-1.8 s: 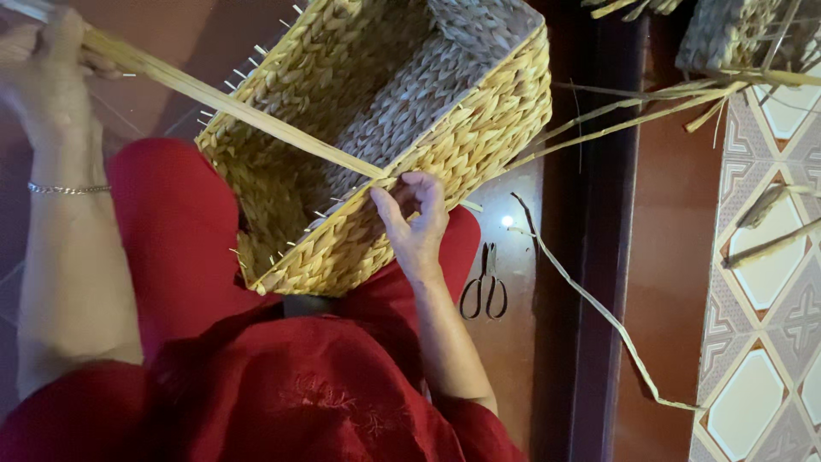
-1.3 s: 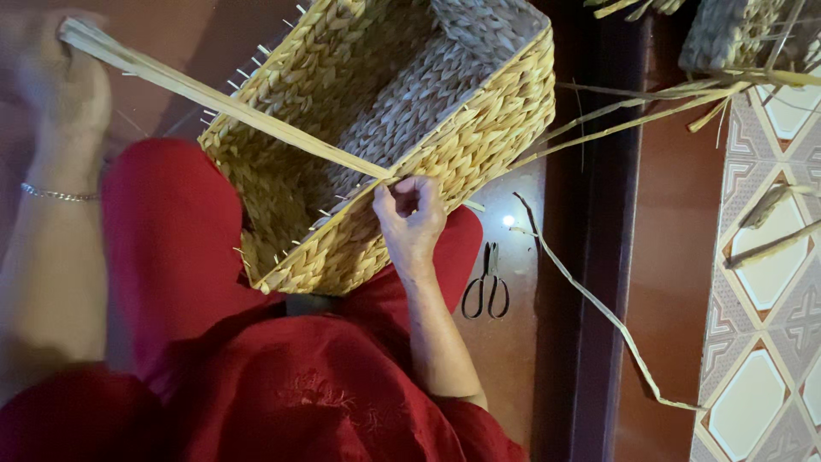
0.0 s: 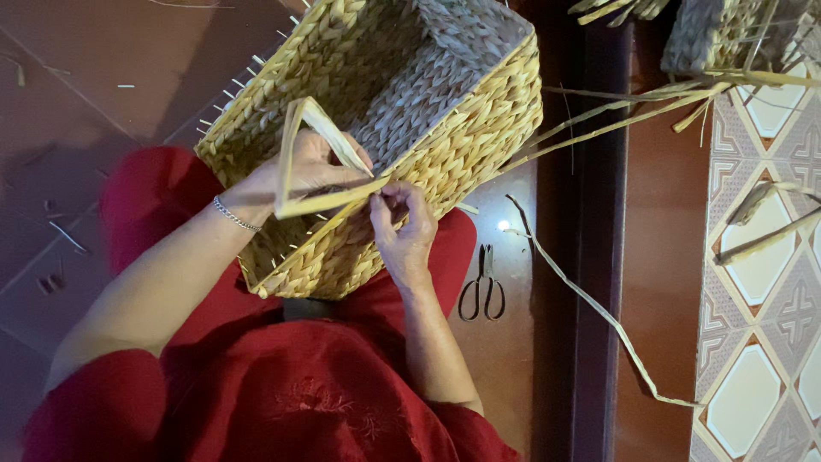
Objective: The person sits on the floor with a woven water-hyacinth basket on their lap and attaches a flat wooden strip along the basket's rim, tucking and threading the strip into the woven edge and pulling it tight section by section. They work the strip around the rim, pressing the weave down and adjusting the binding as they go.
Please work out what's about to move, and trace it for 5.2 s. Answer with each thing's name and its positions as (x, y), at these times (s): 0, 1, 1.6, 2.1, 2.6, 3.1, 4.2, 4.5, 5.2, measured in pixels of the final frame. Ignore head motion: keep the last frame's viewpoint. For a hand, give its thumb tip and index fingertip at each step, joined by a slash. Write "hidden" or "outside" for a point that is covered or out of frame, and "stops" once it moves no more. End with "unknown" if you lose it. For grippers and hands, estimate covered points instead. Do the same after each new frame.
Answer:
flat pale binding strip: (293, 128) (404, 263) (385, 253) (366, 244) (261, 148) (210, 99) (276, 151) (292, 137) (325, 150)
left hand: (400, 172)/(403, 160) (372, 204)/(375, 178) (384, 183)/(377, 173) (388, 212)/(383, 167) (327, 111)/(330, 116) (116, 14)/outside (383, 175)/(374, 152) (388, 187)/(391, 168) (387, 191)/(388, 173)
right hand: (375, 192)/(387, 187) (441, 335)/(455, 320) (365, 231)/(374, 246) (358, 273)/(364, 289) (393, 221)/(388, 224) (378, 214)/(382, 211) (367, 189)/(380, 199) (368, 189)/(381, 198) (364, 191)/(376, 186)

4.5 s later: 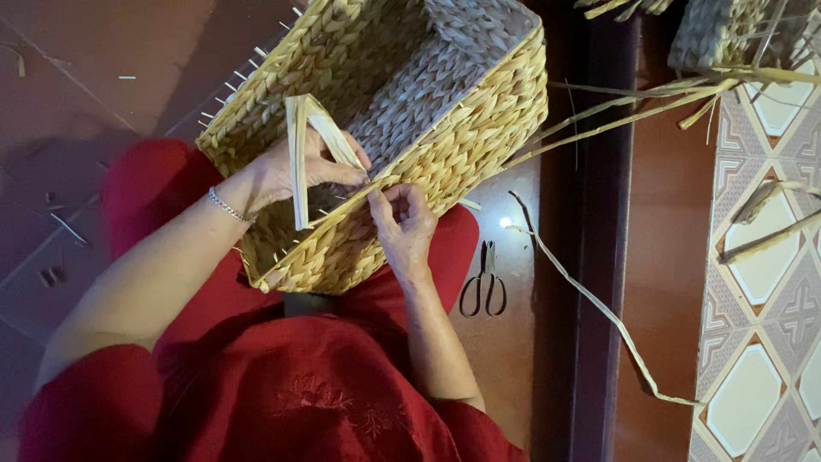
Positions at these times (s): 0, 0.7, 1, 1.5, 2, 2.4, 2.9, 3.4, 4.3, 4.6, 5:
woven water-hyacinth basket: (377, 136) (374, 135) (375, 134) (370, 136) (375, 138) (398, 149) (397, 162) (400, 162) (384, 160) stops
flat pale binding strip: (296, 128) (329, 142) (304, 137) (395, 242) (399, 275) (422, 217) (421, 251) (429, 264) (279, 101) (286, 106) (315, 144)
left hand: (392, 180)/(396, 160) (391, 184)/(392, 166) (384, 187)/(394, 165) (375, 189)/(390, 171) (371, 211)/(371, 177) (418, 185)/(414, 157) (408, 215)/(404, 201) (415, 238)/(427, 182) (242, 42)/(221, 14) (257, 83)/(242, 37) (304, 103)/(331, 130)
right hand: (371, 182)/(385, 191) (368, 184)/(380, 179) (371, 188)/(382, 189) (437, 310)/(439, 318) (428, 294)/(437, 271) (423, 225)/(420, 240) (421, 262)/(431, 288) (436, 291)/(438, 312) (411, 210)/(430, 156) (412, 209)/(435, 154) (414, 210)/(445, 152)

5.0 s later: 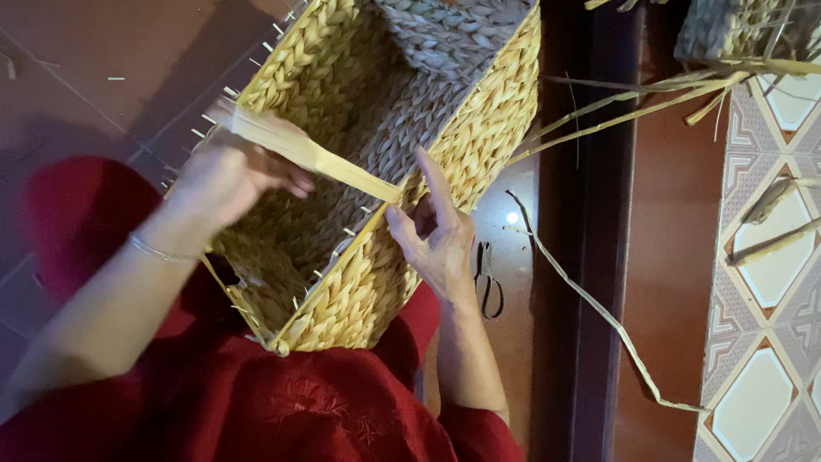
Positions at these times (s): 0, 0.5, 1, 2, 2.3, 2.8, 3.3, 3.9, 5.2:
flat pale binding strip: (289, 144) (297, 150) (302, 147) (359, 172) (407, 285) (405, 282) (379, 268) (403, 280) (266, 134)
left hand: (275, 101)/(305, 129) (376, 194)/(376, 170) (400, 205)/(395, 188) (403, 186)/(401, 182) (384, 198)/(391, 190) (386, 217)/(384, 185) (379, 221)/(371, 222) (378, 244)/(385, 190) (229, 91)/(168, 22)
right hand: (394, 211)/(425, 151) (394, 211)/(429, 160) (392, 210)/(400, 204) (425, 268)/(433, 272) (453, 367)/(450, 371) (423, 302)/(424, 279) (374, 275)/(380, 299) (406, 295)/(407, 319) (376, 224)/(401, 178)

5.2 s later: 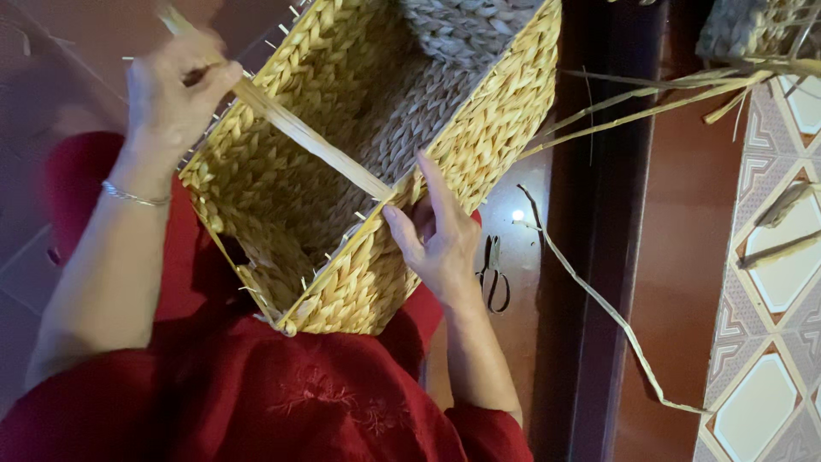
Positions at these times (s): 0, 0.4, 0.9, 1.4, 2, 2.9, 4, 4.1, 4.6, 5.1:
flat pale binding strip: (282, 118) (281, 128) (314, 142) (333, 136) (382, 210) (401, 262) (387, 318) (368, 304) (278, 134) (293, 143)
left hand: (248, 73)/(190, 1) (225, 56)/(229, 63) (362, 202)/(372, 179) (383, 207)/(389, 169) (374, 198)/(386, 181) (373, 226)/(375, 207) (385, 249)/(374, 233) (380, 225)/(373, 223) (319, 137)/(328, 123) (280, 110)/(243, 48)
right hand: (390, 211)/(417, 165) (406, 227)/(389, 212) (408, 231)/(390, 209) (391, 222)/(400, 206) (429, 282)/(433, 284) (403, 265)/(412, 258) (398, 300)/(399, 318) (398, 288)/(388, 307) (393, 223)/(402, 180) (386, 242)/(391, 212)

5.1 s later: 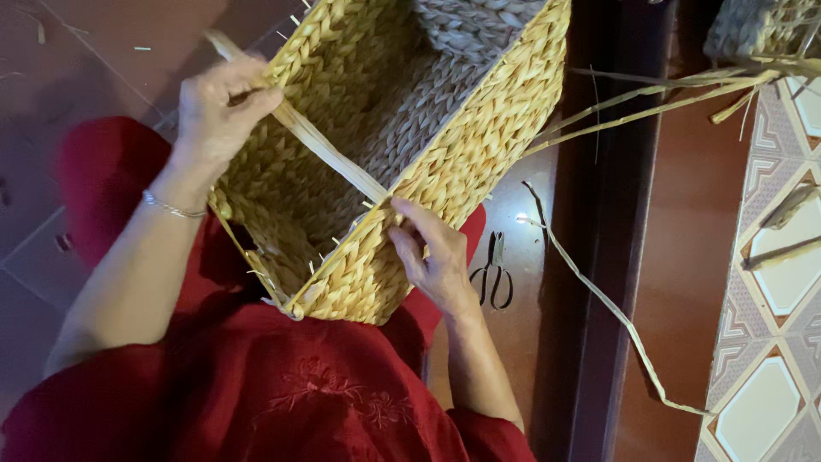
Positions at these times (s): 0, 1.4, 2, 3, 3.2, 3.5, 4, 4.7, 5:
woven water-hyacinth basket: (385, 146) (385, 144) (378, 133) (375, 118) (367, 121) (379, 128) (375, 123) (375, 122) (382, 128)
flat pale binding strip: (301, 128) (328, 136) (336, 142) (395, 133) (387, 162) (420, 227) (423, 266) (408, 281) (405, 288)
left hand: (291, 94)/(255, 32) (378, 200)/(385, 170) (379, 201)/(384, 169) (383, 175)/(394, 167) (376, 167)/(388, 161) (381, 189)/(390, 182) (393, 203)/(391, 206) (387, 234)/(379, 220) (389, 227)/(378, 209)
right hand: (392, 229)/(398, 198) (401, 224)/(396, 206) (399, 221)/(402, 201) (420, 215)/(426, 218) (435, 228)/(438, 228) (493, 279)/(504, 281) (465, 324)/(473, 311) (397, 255)/(417, 281) (399, 271)/(413, 296)

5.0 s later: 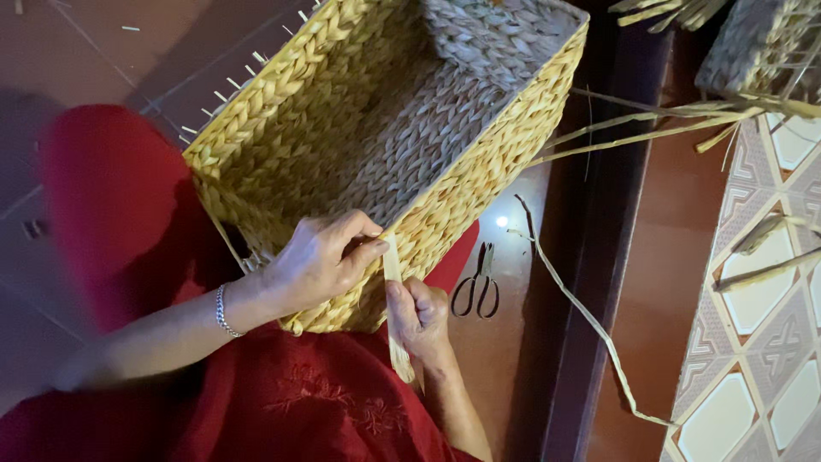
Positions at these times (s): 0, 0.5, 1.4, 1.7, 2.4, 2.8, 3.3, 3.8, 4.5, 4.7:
woven water-hyacinth basket: (385, 148) (388, 153) (383, 186) (376, 184) (387, 163) stops
flat pale binding strip: (396, 302) (370, 332) (277, 170) (264, 173) (314, 171) (343, 172) (330, 185) (391, 278) (379, 292) (380, 306)
left hand: (386, 246)/(377, 228) (372, 242)/(375, 214) (268, 120)/(271, 97) (226, 122)/(233, 103) (339, 232)/(349, 212) (359, 236)/(369, 215) (359, 235)/(367, 218) (361, 241)/(367, 227) (361, 255)/(353, 246) (359, 257)/(351, 255)
right hand: (392, 285)/(403, 310) (411, 282)/(397, 281) (352, 274)/(365, 248) (356, 277)/(367, 252) (372, 264)/(373, 244) (371, 259)/(381, 245) (378, 251)/(388, 250) (435, 338)/(446, 344) (379, 281)/(381, 285) (372, 286)/(380, 303)

